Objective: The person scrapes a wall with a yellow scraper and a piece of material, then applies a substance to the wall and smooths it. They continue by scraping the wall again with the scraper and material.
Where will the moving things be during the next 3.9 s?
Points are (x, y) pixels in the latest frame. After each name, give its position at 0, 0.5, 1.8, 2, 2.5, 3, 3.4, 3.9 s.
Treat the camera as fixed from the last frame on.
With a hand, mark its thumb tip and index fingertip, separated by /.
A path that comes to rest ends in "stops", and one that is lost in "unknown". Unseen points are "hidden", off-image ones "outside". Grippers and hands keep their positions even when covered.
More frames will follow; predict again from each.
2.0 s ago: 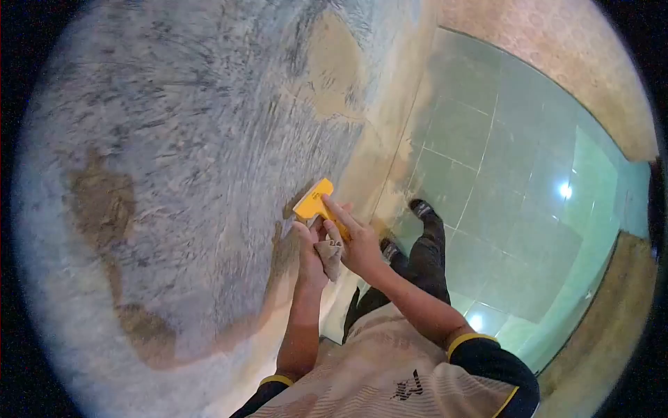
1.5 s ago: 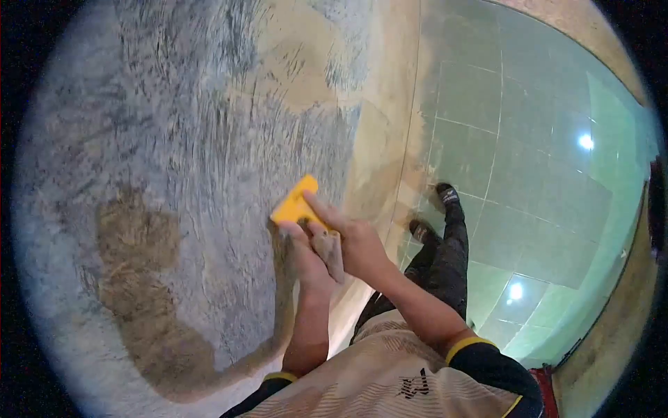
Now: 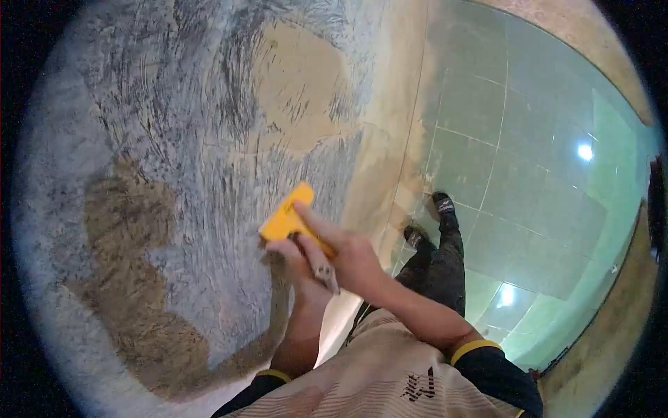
yellow scraper: (291, 217) (288, 228) (284, 201) (293, 201) (311, 181) (318, 182) (323, 169) (326, 170)
folded piece of sandpaper: (323, 271) (323, 283) (312, 265) (321, 262) (330, 238) (351, 228) (349, 218) (353, 218)
left hand: (265, 246)/(310, 226) (265, 247)/(299, 227) (267, 227)/(297, 202) (262, 214)/(307, 197) (286, 195)/(318, 187) (298, 195)/(335, 184) (304, 184)/(331, 173) (299, 174)/(340, 174)
right hand: (307, 249)/(302, 211) (306, 249)/(303, 211) (305, 225)/(301, 184) (310, 226)/(310, 184) (321, 207)/(324, 169) (333, 203)/(330, 172) (336, 190)/(335, 158) (338, 186)/(338, 155)

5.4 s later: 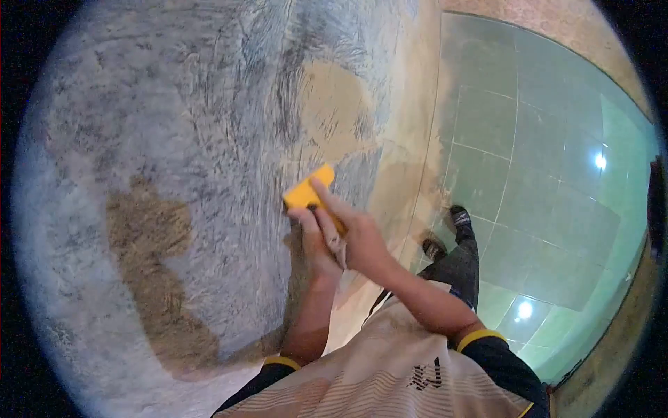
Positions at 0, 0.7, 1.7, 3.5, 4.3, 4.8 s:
yellow scraper: (311, 191) (304, 209) (309, 192) (323, 200) (312, 277) (331, 224)
folded piece of sandpaper: (335, 243) (334, 255) (336, 239) (343, 240) (334, 312) (349, 260)
left hand: (293, 233)/(323, 230) (292, 221)/(322, 223) (287, 204)/(322, 212) (295, 237)/(306, 214) (297, 246)/(324, 246) (314, 236)/(342, 222)
right hand: (322, 227)/(320, 189) (324, 235)/(317, 201) (319, 217)/(319, 181) (333, 228)/(331, 198) (322, 289)/(316, 262) (338, 244)/(341, 215)

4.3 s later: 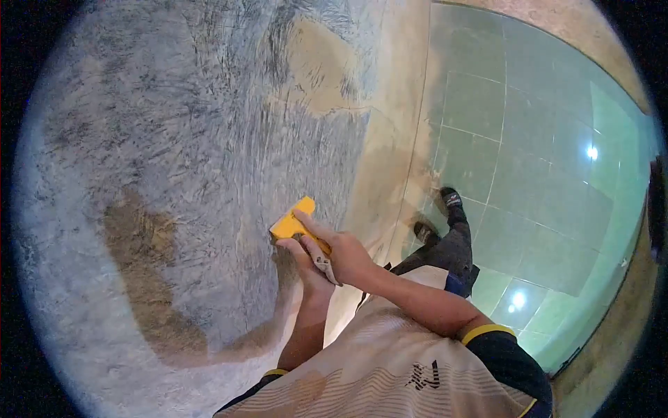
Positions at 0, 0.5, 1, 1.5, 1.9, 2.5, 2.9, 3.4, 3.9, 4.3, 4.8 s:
yellow scraper: (296, 223) (317, 173) (332, 147) (326, 145) (332, 116) (330, 149) (329, 178) (317, 255) (326, 239) (344, 288) (437, 281)
folded piece of sandpaper: (320, 260) (336, 213) (350, 184) (352, 185) (351, 156) (351, 192) (345, 216) (333, 286) (350, 263) (356, 310) (427, 310)
left hand: (281, 185)/(310, 189) (300, 184)/(329, 176) (317, 164)/(335, 162) (318, 148)/(336, 145) (316, 129)/(333, 123) (306, 164)/(330, 150) (310, 189)/(335, 181) (300, 265)/(318, 250) (321, 248)/(341, 234) (332, 296)/(352, 291) (414, 294)/(422, 293)
right hand: (307, 237)/(301, 208) (325, 191)/(327, 163) (339, 168)/(338, 148) (336, 162)/(335, 135) (340, 133)/(341, 103) (343, 162)/(342, 136) (334, 197)/(335, 169) (321, 273)/(323, 245) (335, 260)/(334, 240) (351, 296)/(346, 282) (428, 302)/(431, 299)

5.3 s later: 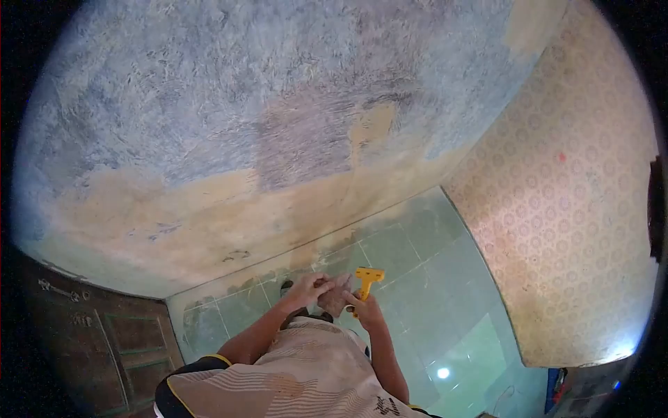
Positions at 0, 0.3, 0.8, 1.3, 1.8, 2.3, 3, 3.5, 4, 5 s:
yellow scraper: (366, 281) (385, 267) (381, 244) (389, 245) (447, 217) (421, 219) (402, 212) (351, 180) (293, 187) (262, 194)
folded piece of sandpaper: (334, 299) (258, 179) (294, 121) (294, 62) (336, 151) (278, 76) (320, 271) (306, 251) (295, 207) (276, 206)
left hand: (333, 287)/(333, 285) (248, 190)/(245, 186) (281, 133)/(284, 122) (290, 83)/(290, 69) (335, 159)/(336, 154) (283, 97)/(276, 87) (314, 264)/(312, 271) (304, 244)/(301, 248) (290, 197)/(300, 194) (261, 201)/(272, 194)
right hand: (346, 295)/(354, 301) (367, 274)/(371, 284) (364, 251)/(367, 259) (379, 249)/(379, 259) (438, 223)/(441, 235) (422, 225)/(427, 233) (409, 211)/(405, 225) (361, 180)/(361, 192) (298, 182)/(306, 195) (267, 191)/(279, 202)

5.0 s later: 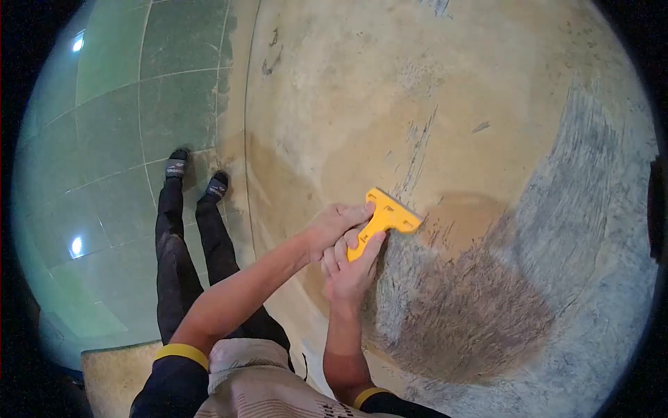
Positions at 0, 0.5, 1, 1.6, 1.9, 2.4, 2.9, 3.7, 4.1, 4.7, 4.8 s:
yellow scraper: (385, 218) (382, 225) (380, 232) (377, 240) (383, 228) (388, 219) (383, 237) (377, 252) (386, 219) (393, 204) (393, 199)
folded piece of sandpaper: (347, 236) (349, 203) (345, 207) (346, 206) (349, 199) (354, 193) (350, 208) (348, 225) (355, 188) (357, 168) (356, 166)
left hand: (371, 209)/(372, 234) (371, 210)/(360, 234) (371, 209)/(353, 231) (371, 219)/(351, 233) (375, 207)/(357, 224) (376, 208)/(363, 226) (375, 216)/(361, 234) (371, 230)/(358, 241) (373, 201)/(357, 221) (383, 185)/(367, 204) (385, 182)/(368, 203)
right hand: (387, 237)/(354, 251) (383, 236)/(351, 248) (377, 237)/(349, 236) (377, 248)/(349, 240) (380, 237)/(351, 231) (386, 242)/(353, 233) (382, 249)/(352, 241) (375, 258)/(348, 250) (380, 232)/(353, 226) (387, 222)/(359, 214) (386, 219)/(357, 211)

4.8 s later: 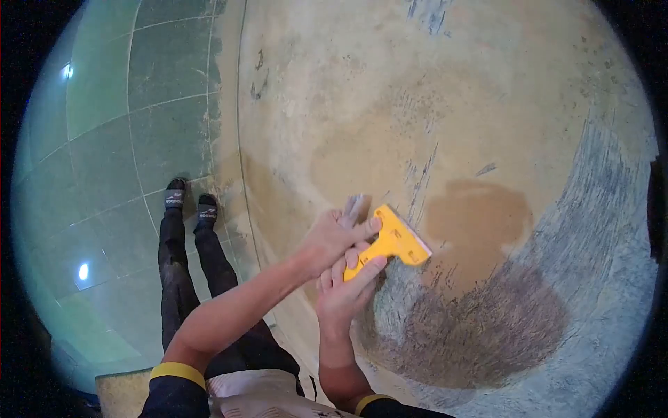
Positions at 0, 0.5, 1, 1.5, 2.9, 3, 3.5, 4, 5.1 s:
yellow scraper: (394, 240) (394, 245) (390, 246) (386, 269) (414, 301) (407, 314) (418, 294) (415, 309) (414, 313)
folded piece of sandpaper: (354, 209) (355, 214) (355, 214) (357, 248) (398, 288) (392, 303) (400, 285) (395, 301) (396, 302)
left hand: (384, 226)/(368, 244) (380, 226)/(368, 239) (378, 223)/(369, 232) (376, 254)/(363, 273) (419, 311)/(381, 323) (417, 314)/(379, 324) (427, 303)/(387, 322) (426, 310)/(385, 326) (424, 314)/(378, 331)
right hand: (388, 261)/(358, 254) (391, 251)/(358, 249) (388, 257)/(355, 257) (386, 285)/(353, 273) (415, 311)/(387, 332) (416, 318)/(389, 338) (419, 309)/(388, 310) (422, 313)/(393, 322) (417, 319)/(387, 337)

